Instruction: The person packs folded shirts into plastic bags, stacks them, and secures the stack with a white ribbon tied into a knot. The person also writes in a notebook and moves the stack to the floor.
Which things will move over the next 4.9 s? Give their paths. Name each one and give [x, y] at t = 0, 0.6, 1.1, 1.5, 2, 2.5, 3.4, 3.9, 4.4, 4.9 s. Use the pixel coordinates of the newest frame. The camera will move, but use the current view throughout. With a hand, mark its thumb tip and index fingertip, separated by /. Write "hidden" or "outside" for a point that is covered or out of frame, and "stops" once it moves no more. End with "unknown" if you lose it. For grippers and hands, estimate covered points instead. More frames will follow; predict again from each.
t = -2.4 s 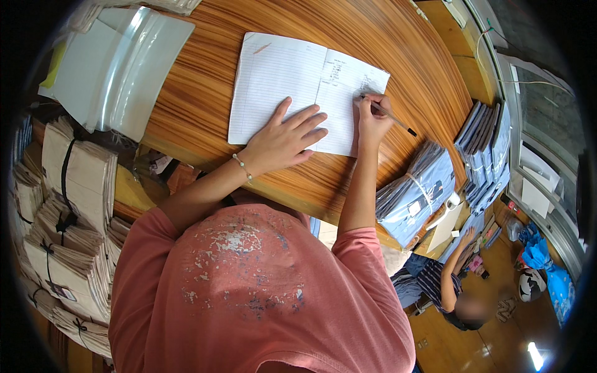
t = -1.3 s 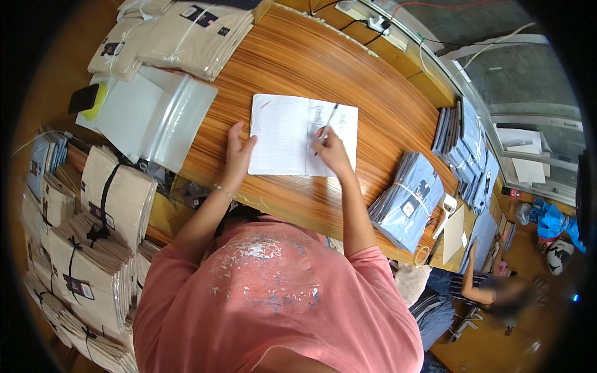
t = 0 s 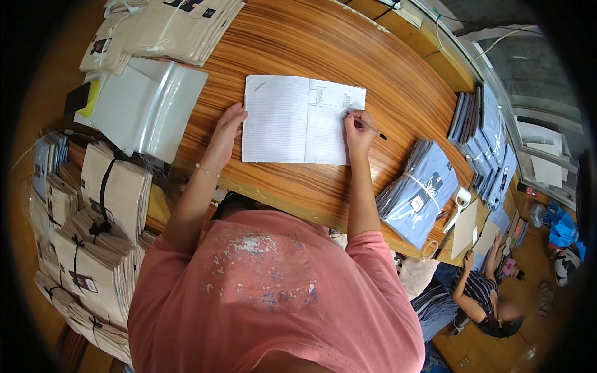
lined notebook with orange and yellow cover: [305, 120] [336, 124] [332, 44] outside stops
black ballpoint pen: [367, 126] [337, 138] hidden hidden hidden hidden hidden hidden hidden hidden
bundle of bagged blue shirts tied with white ribbon: [418, 193] [418, 193] [418, 193] [418, 193] [412, 182] [384, 173] [351, 218] [334, 251] [319, 240] [311, 234]
left hand: [244, 110]/[241, 104] [325, 103]/[329, 86] [322, 73]/[335, 66] [309, 27]/[309, 12] [388, 174]/[382, 151] [376, 173]/[369, 169] [361, 228]/[357, 221] [346, 261]/[350, 245] [333, 240]/[328, 229] [301, 231]/[299, 226]
right hand: [351, 115]/[352, 115] [329, 145]/[336, 142] [345, 210]/[346, 205] [349, 236]/[348, 230] [442, 217]/[438, 214] [418, 207]/[403, 198] [379, 256]/[370, 236] [346, 273]/[336, 258] [339, 259]/[326, 249] [339, 231]/[326, 232]

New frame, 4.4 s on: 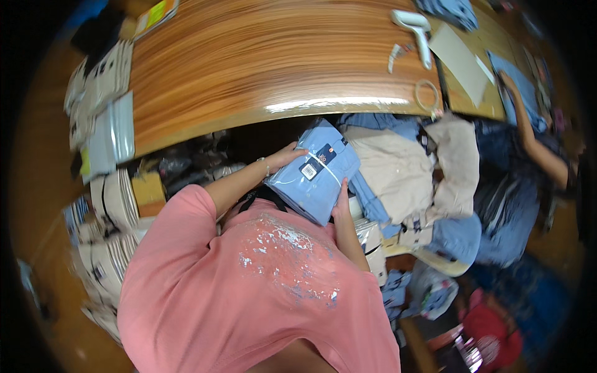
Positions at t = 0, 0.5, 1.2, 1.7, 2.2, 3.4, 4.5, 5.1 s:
bundle of bagged blue shirts tied with white ribbon: [315, 170] [306, 170] [285, 175] [285, 160] [292, 149] [286, 132] [272, 170] [297, 150]
left hand: [309, 152]/[307, 149] [281, 164]/[284, 164] [258, 185]/[271, 180] [263, 166]/[272, 164] [278, 159]/[277, 160] [276, 149]/[271, 160] [247, 166]/[246, 167] [279, 141]/[284, 145]
right hand: [346, 178]/[331, 176] [325, 147]/[320, 159] [284, 148]/[296, 156] [293, 138]/[294, 146] [298, 135]/[299, 136] [284, 109]/[284, 118] [285, 159]/[286, 165] [317, 147]/[317, 152]

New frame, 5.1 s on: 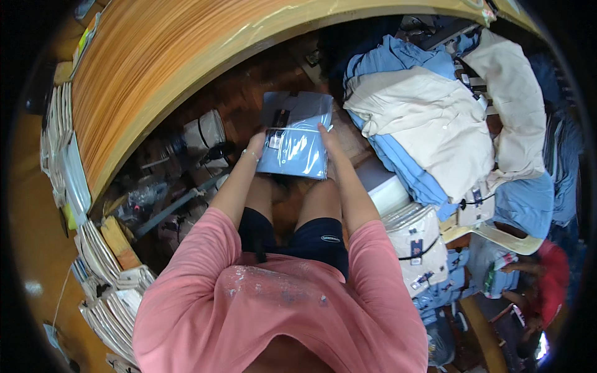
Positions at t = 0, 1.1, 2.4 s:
bundle of bagged blue shirts tied with white ribbon: [295, 133] [267, 98] [267, 91]
left hand: [266, 127]/[274, 131] [251, 96]/[245, 96] [262, 108]/[270, 110]
right hand: [318, 123]/[321, 129] [284, 99]/[282, 98] [324, 92]/[330, 82]

